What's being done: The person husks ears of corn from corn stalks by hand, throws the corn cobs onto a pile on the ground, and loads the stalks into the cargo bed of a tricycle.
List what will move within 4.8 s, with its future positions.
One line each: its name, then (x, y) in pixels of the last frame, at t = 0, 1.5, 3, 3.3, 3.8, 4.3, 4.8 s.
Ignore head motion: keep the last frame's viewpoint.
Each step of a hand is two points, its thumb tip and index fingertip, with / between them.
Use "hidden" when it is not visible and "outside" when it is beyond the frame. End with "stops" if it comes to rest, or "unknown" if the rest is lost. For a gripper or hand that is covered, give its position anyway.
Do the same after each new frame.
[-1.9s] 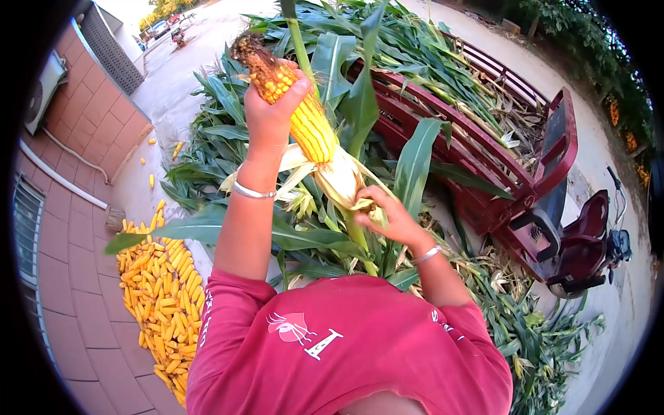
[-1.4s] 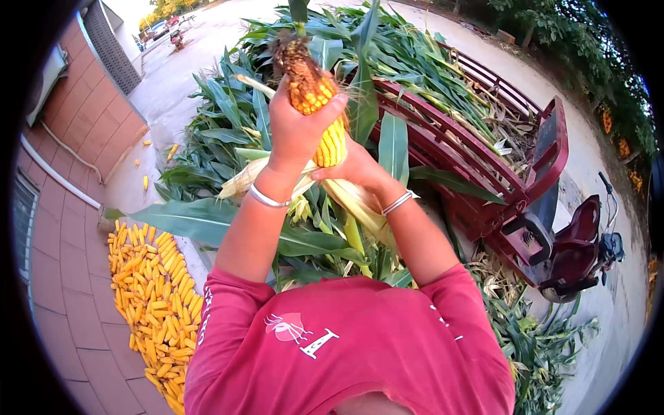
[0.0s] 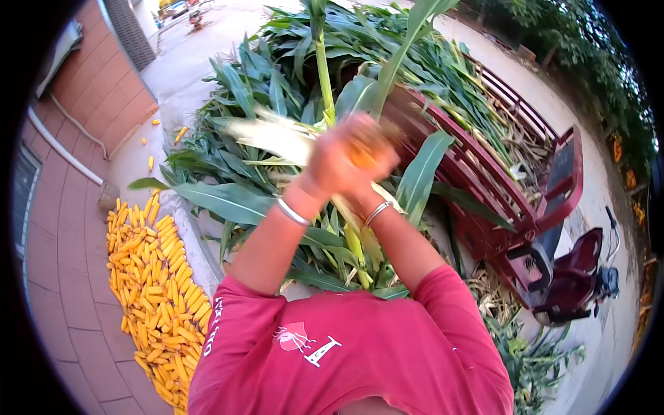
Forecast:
yellow ear of corn: (363, 148) (345, 232) (326, 211) (331, 217) (337, 218) (343, 218) (344, 216)
left hand: (382, 152)/(375, 128) (295, 153)/(300, 171) (328, 207)/(339, 207) (330, 212)/(344, 214) (336, 213)/(349, 217) (342, 215)/(356, 219) (350, 222)/(351, 216)
right hand: (325, 164)/(341, 136) (341, 243)/(334, 221) (409, 206)/(401, 204) (364, 249)/(362, 241) (417, 216)/(410, 227) (360, 258)/(365, 265) (359, 254)/(368, 253)

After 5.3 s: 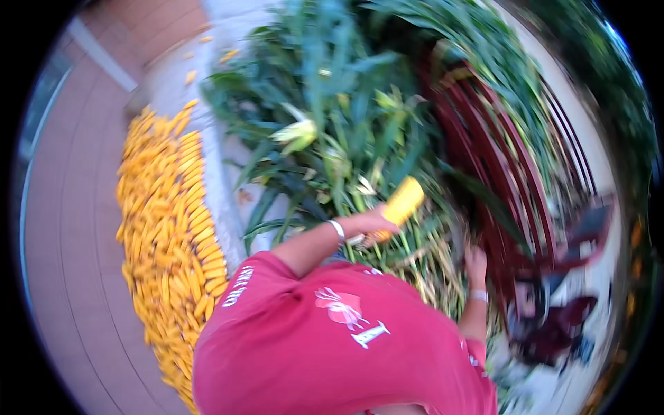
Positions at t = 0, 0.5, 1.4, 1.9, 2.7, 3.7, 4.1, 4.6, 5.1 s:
yellow ear of corn: (399, 206) (134, 127) hidden hidden hidden hidden hidden hidden hidden
yellow ear of corn with brownish husk: hidden hidden hidden hidden hidden (502, 55) (483, 92) (474, 139) (507, 166)
leafy corn stalk: hidden hidden hidden hidden (533, 112) (515, 134) (483, 164) (464, 182) (497, 197)
left hand: (399, 229)/(400, 218) (128, 185)/(136, 175) (406, 135)/(408, 137) (525, 133)/(525, 132) (542, 140)/(547, 136) (516, 335)/(521, 331) (553, 194)/(555, 176) (476, 139)/(473, 144) (504, 209)/(497, 181)
right hand: (467, 250)/(466, 252) (445, 280)/(449, 281) (526, 198)/(533, 177) (535, 192)/(543, 187) (536, 193)/(543, 188) (516, 214)/(536, 198) (465, 309)/(474, 303) (422, 376)/(430, 369) (479, 291)/(481, 288)

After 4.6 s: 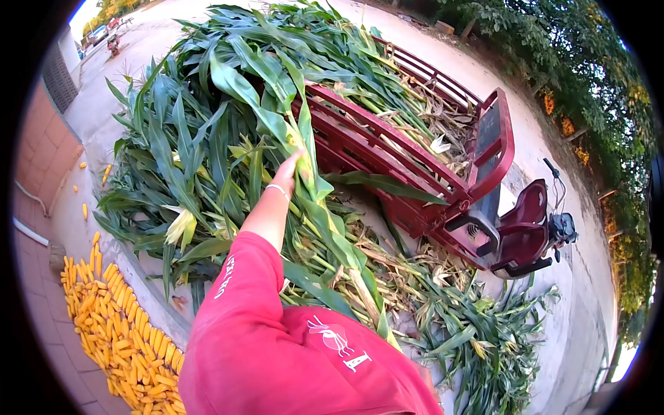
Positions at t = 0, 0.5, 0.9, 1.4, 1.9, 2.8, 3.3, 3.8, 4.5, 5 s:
yellow ear of corn with brownish husk: (299, 154) (329, 163) (347, 155) (331, 168) (337, 201) (276, 226) (267, 223) (278, 219) (315, 196) (321, 185)
leafy corn stalk: (311, 197) (335, 192) (359, 186) (350, 198) (345, 209) (322, 221) (321, 222) (322, 219) (337, 222) (341, 220)
left hand: (306, 149)/(309, 154) (348, 203)/(330, 181) (371, 239)/(343, 193) (311, 197)/(293, 159) (261, 207)/(268, 192) (263, 162)/(261, 146) (250, 161)/(246, 150) (243, 159)/(250, 146) (261, 134)/(271, 148) (251, 127)/(259, 147)
right hand: (400, 373)/(404, 362) (389, 280)/(392, 274) (315, 131)/(330, 88) (298, 152)/(314, 114) (311, 164)/(328, 127) (279, 153)/(261, 122) (261, 151)/(248, 130) (274, 154)/(266, 139) (411, 136)/(392, 167) (402, 266)/(398, 285)

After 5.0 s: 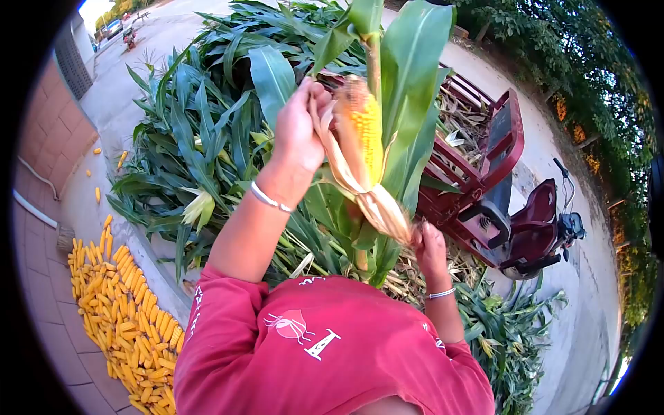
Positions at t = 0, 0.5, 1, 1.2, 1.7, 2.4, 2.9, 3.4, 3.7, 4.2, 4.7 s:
yellow ear of corn with brownish husk: (361, 135) (400, 142) (367, 133) (368, 127) (377, 159) (378, 159) (261, 140) (288, 166) (278, 178) (260, 265) (53, 252)
leafy corn stalk: (365, 192) (365, 189) (347, 194) (344, 187) (325, 198) (304, 151) (234, 195) stops
thin strip of corn husk: hidden hidden hidden hidden hidden hidden (286, 132) (328, 126) (292, 134) (346, 243) hidden
left hand: (308, 79)/(316, 93) (401, 225)/(393, 237) (380, 252)/(377, 247) (362, 197)/(357, 168) (439, 132)/(417, 142) (463, 216)/(453, 198) (239, 89)/(249, 103) (258, 132)/(265, 140) (266, 160)/(281, 164) (261, 250)/(265, 253) (67, 274)/(67, 264)
right hand: (427, 221)/(422, 242) (396, 187)/(383, 154) (340, 193)/(338, 170) (338, 189)/(340, 169) (320, 193)/(329, 174) (289, 150)/(308, 142) (309, 137)/(294, 136) (328, 145)/(317, 148) (298, 146)/(291, 162) (349, 248)/(354, 245) (374, 228)/(377, 223)

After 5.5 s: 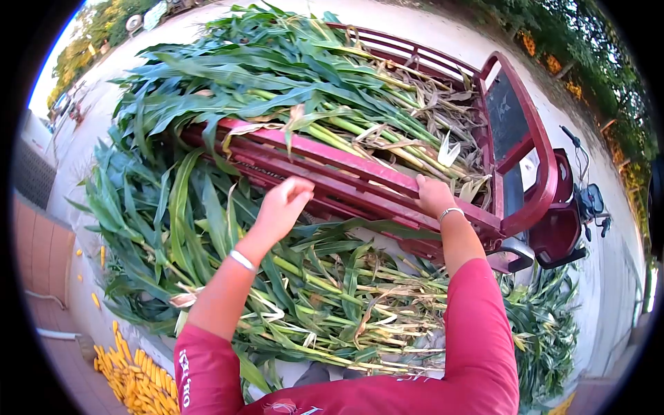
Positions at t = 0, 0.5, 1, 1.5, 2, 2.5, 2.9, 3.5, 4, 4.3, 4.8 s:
leafy corn stalk with dry leaves: hidden (345, 119) (343, 111) (321, 87) (301, 114) (313, 80) (285, 132) (279, 370) (269, 371) (268, 343) (267, 325)
ear of corn in green husk: hidden hidden hidden hidden hidden hidden hidden (133, 227) (153, 266) (171, 245) (219, 262)
left hand: (311, 194)/(312, 189) (389, 131)/(390, 129) (392, 142)/(393, 137) (386, 124)/(392, 116) (362, 146)/(362, 144) (377, 97)/(376, 96) (370, 168)/(372, 160) (463, 409)/(462, 406) outside (309, 400)/(308, 390) (233, 261)/(241, 255)
right hand: (418, 200)/(422, 183) (418, 196)/(423, 181) (418, 192)/(422, 179) (416, 198)/(421, 180) (416, 197)/(422, 182) (417, 198)/(421, 181) (412, 212)/(418, 193) outside (354, 413)/(358, 408) outside/(391, 410) outside

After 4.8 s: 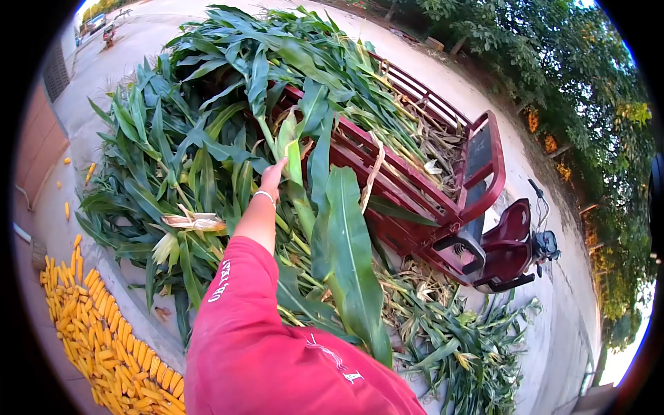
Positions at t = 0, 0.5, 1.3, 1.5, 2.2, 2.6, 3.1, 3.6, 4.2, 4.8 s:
leafy corn stalk with dry leaves: (301, 202) (301, 200) (293, 258) (297, 278) (311, 291) (313, 306) (336, 389) outside (356, 401) (401, 401)
ear of corn in green husk: (289, 147) (294, 156) (315, 158) (322, 161) (329, 190) (339, 216) (347, 340) (358, 394) (420, 352) (472, 344)
left hand: (287, 159)/(284, 166) (289, 140)/(298, 146) (320, 230)/(305, 185) (313, 241)/(304, 195) (421, 71)/(357, 70) (448, 68)/(375, 97) (467, 202)/(342, 241) (329, 384)/(298, 355) (428, 352)/(377, 348) (583, 308)/(528, 288)
right hand: (377, 353)/(385, 349) (369, 352)/(374, 349) (406, 76)/(380, 58) (381, 71)/(328, 65) (389, 93)/(354, 66) (409, 103)/(370, 67) (457, 199)/(357, 159) (515, 348)/(409, 376) (499, 287)/(495, 285) (569, 266)/(552, 219)

